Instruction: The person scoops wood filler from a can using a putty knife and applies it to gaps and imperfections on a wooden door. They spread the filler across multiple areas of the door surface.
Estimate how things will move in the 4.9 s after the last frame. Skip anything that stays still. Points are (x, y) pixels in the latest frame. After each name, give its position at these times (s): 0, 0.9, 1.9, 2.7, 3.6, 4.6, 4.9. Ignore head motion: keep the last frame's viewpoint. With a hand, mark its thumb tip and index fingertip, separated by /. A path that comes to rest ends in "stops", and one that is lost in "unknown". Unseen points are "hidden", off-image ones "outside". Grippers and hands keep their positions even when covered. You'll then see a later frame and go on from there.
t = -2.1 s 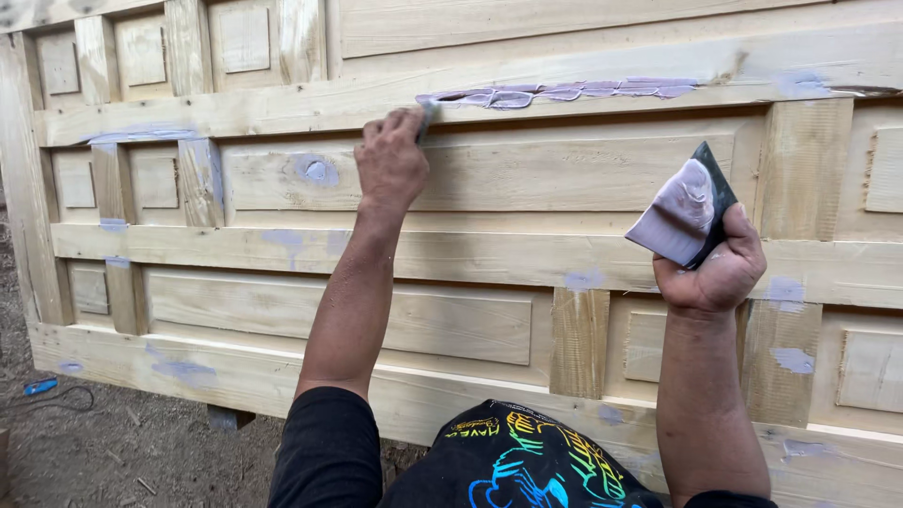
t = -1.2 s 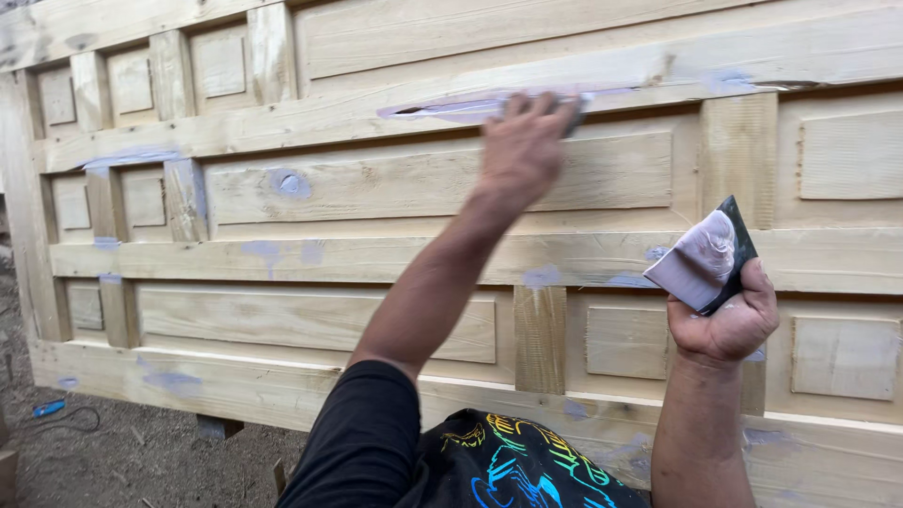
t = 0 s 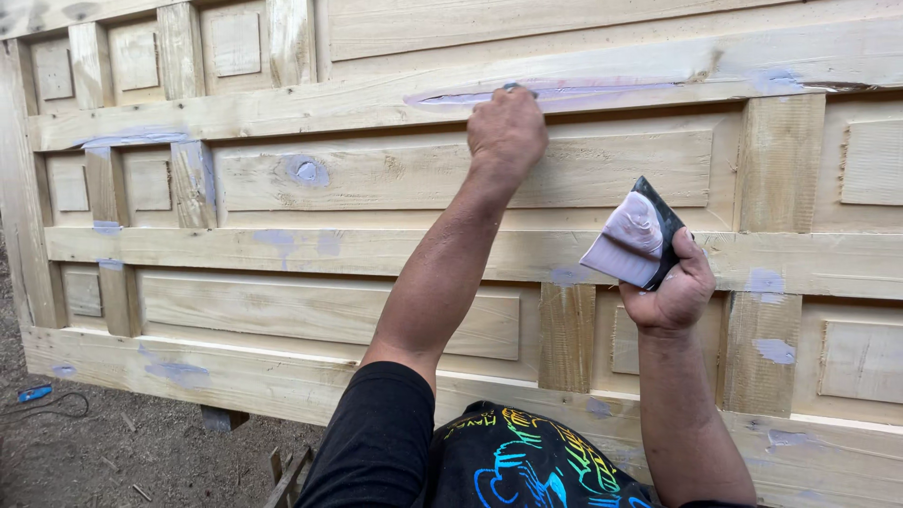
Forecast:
gray metal putty scraper: (514, 89) (485, 264) (431, 111) (535, 72) (790, 110) outside outside
dark scraper plate with lilac wood filler: (635, 237) (587, 262) (615, 219) (634, 297) (825, 361) outside outside
left hand: (523, 111)/(514, 122) (467, 288)/(518, 285) (435, 143)/(445, 101) (538, 105)/(524, 101) (753, 127)/(777, 109) outside outside
right hand: (686, 231)/(659, 208) (642, 214)/(599, 206) (665, 198)/(633, 183) (683, 278)/(651, 256) (883, 386)/(849, 341) outside outside

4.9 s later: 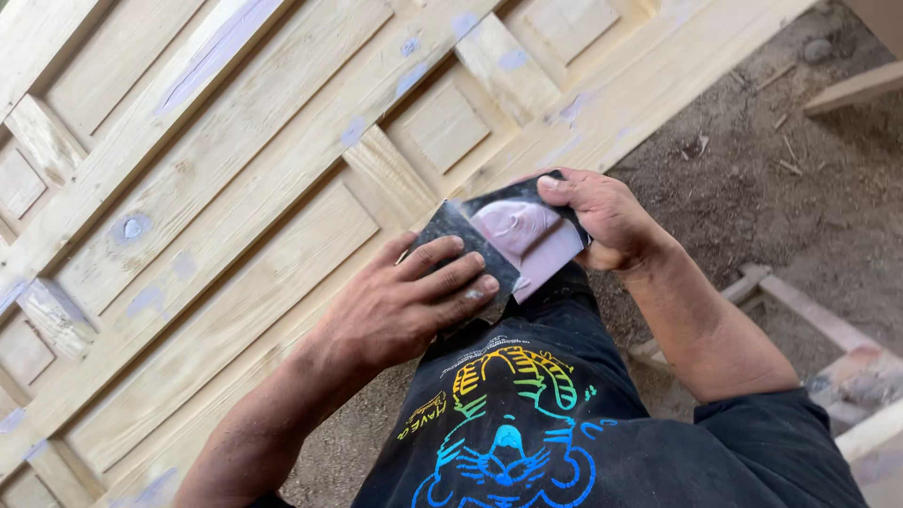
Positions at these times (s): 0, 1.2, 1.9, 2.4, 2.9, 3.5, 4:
gray metal putty scraper: (463, 260) (562, 84) (384, 382) (421, 352) (360, 506) outside outside
dark scraper plate with lilac wood filler: (528, 234) (601, 96) (488, 303) (560, 241) (371, 358) outside outside
left hand: (450, 310)/(491, 282) (566, 114)/(566, 69) (404, 392)/(387, 373) (438, 369)/(424, 342) (374, 502)/(345, 500) outside outside
right hand: (549, 177)/(514, 187) (624, 55)/(594, 60) (501, 263)/(474, 268) (584, 206)/(545, 202) (360, 333)/(346, 339) outside outside

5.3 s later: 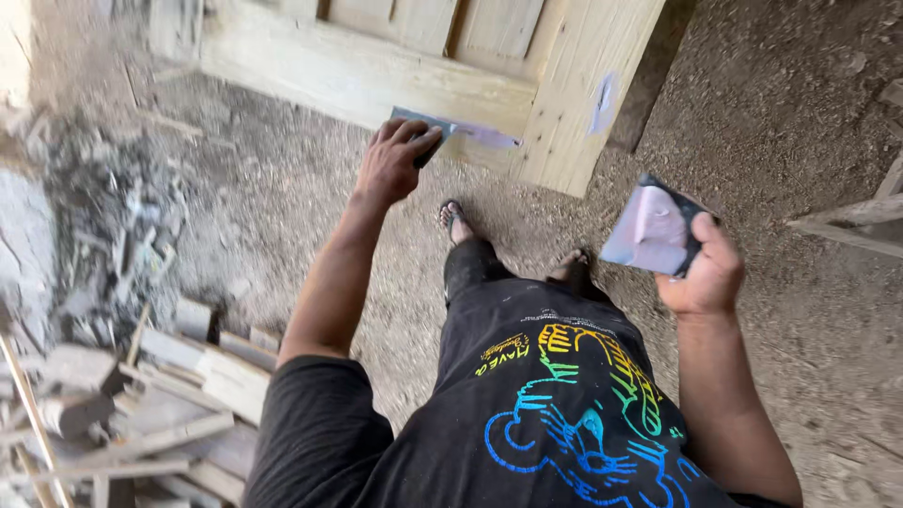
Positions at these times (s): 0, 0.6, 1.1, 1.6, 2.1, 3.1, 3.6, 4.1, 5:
gray metal putty scraper: (422, 133) (366, 127) (420, 113) (421, 105) (419, 118) (411, 151) (392, 127) (389, 134) (463, 123)
dark scraper plate with lilac wood filler: (653, 229) (492, 142) (539, 181) (547, 196) (532, 196) (473, 171) (552, 128) (562, 169) (591, 200)
left hand: (426, 155)/(443, 135) (354, 134)/(380, 120) (395, 105)/(419, 114) (396, 100)/(420, 113) (405, 109)/(416, 121) (395, 187)/(424, 170) (388, 157)/(410, 128) (389, 153)/(413, 127) (463, 155)/(455, 135)
right hand: (707, 216)/(675, 196) (523, 130)/(511, 116) (577, 175)/(565, 159) (584, 197)/(575, 181) (570, 189)/(559, 174) (494, 138)/(473, 136) (588, 117)/(574, 102) (603, 158)/(590, 142) (629, 200)/(614, 183)

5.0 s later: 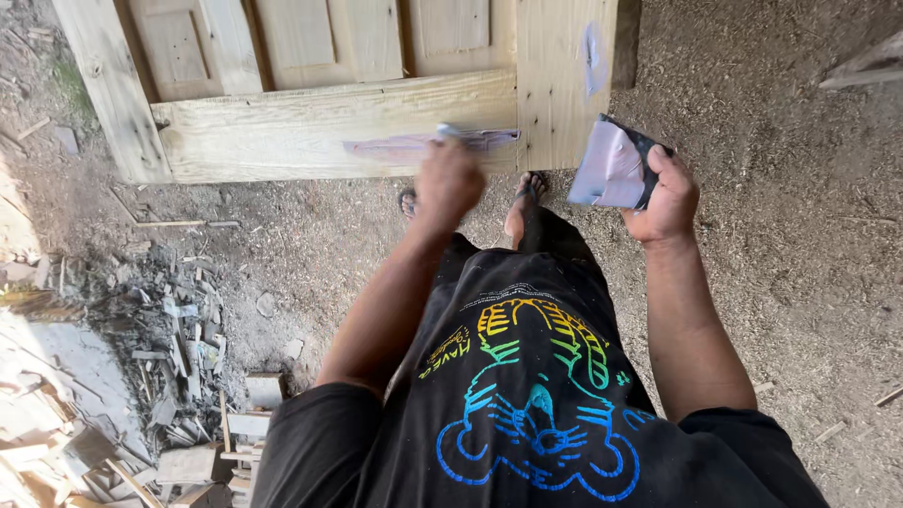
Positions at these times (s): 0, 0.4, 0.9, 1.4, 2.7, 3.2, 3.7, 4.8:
gray metal putty scraper: (451, 134) (521, 150) (460, 177) (149, 238) (67, 138) (139, 107) (137, 119) (98, 126)
dark scraper plate with lilac wood filler: (617, 165) (636, 181) (567, 149) (192, 182) (198, 251) (184, 242) (190, 222) (216, 138)
left hand: (464, 166)/(448, 149) (540, 176)/(525, 145) (464, 215)/(470, 167) (192, 272)/(146, 245) (62, 154)/(90, 157) (116, 114)/(143, 125) (121, 137)/(145, 113) (108, 159)/(119, 135)
right hand: (659, 152)/(636, 139) (681, 173)/(660, 155) (604, 121)/(578, 106) (190, 140)/(172, 139) (205, 292)/(221, 259) (192, 272)/(205, 248) (204, 247)/(213, 225) (228, 152)/(235, 141)

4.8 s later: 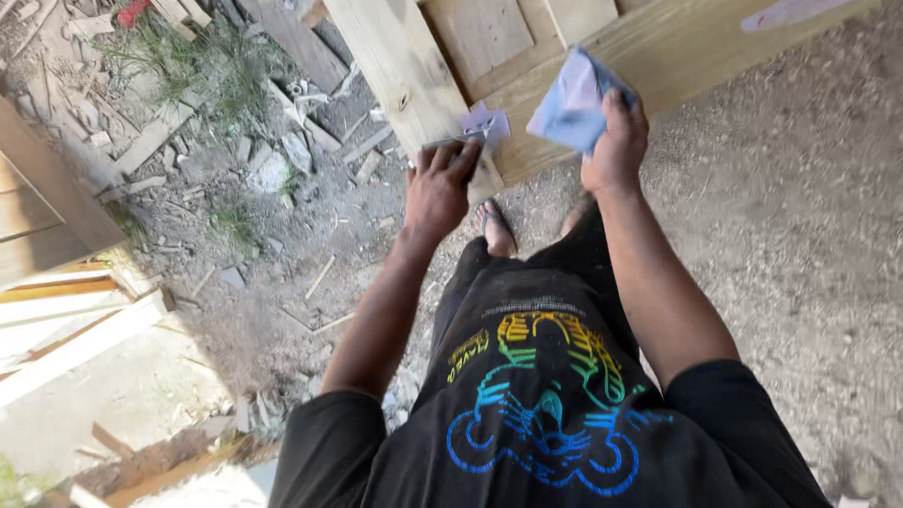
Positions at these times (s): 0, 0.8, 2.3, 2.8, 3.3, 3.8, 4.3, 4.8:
gray metal putty scraper: (454, 147) (467, 135) (477, 196) (383, 117) (416, 126) (367, 162) (334, 146) (441, 152)
dark scraper plate with lilac wood filler: (580, 102) (632, 135) (627, 155) (592, 217) (568, 266) (501, 283) (443, 297) (394, 310)
left hand: (466, 182)/(478, 146) (480, 161)/(486, 128) (456, 203)/(490, 187) (368, 148)/(402, 126) (396, 140)/(426, 124) (337, 177)/(358, 165) (314, 151)/(337, 142) (413, 158)/(446, 157)
right hand: (611, 103)/(601, 95) (667, 118)/(654, 108) (662, 140)/(645, 125) (629, 215)/(615, 193) (602, 282)/(604, 257) (384, 423)/(387, 379) (297, 378)/(305, 329) (422, 323)/(424, 301)

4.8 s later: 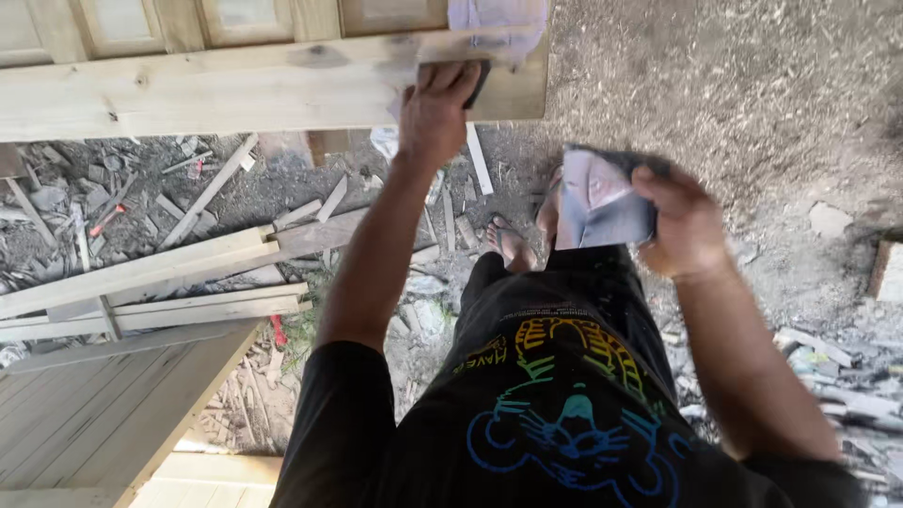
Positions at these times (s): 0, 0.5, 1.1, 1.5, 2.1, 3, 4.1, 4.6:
gray metal putty scraper: (468, 79) (434, 76) (489, 90) (424, 88) (467, 81) (360, 135) outside outside
dark scraper plate with lilac wood filler: (607, 198) (611, 109) (610, 86) (618, 84) (622, 76) (387, 83) (16, 41) (72, 75)
left hand: (461, 117)/(475, 74) (434, 111)/(432, 81) (484, 110)/(501, 73) (416, 120)/(426, 93) (462, 108)/(486, 72) (394, 185)/(351, 134) outside (76, 177)/outside
right hand: (644, 165)/(617, 157) (645, 92)/(619, 83) (644, 69)/(624, 60) (651, 64)/(628, 53) (661, 54)/(633, 45) (407, 65)/(372, 64) outside (69, 41)/(56, 27)

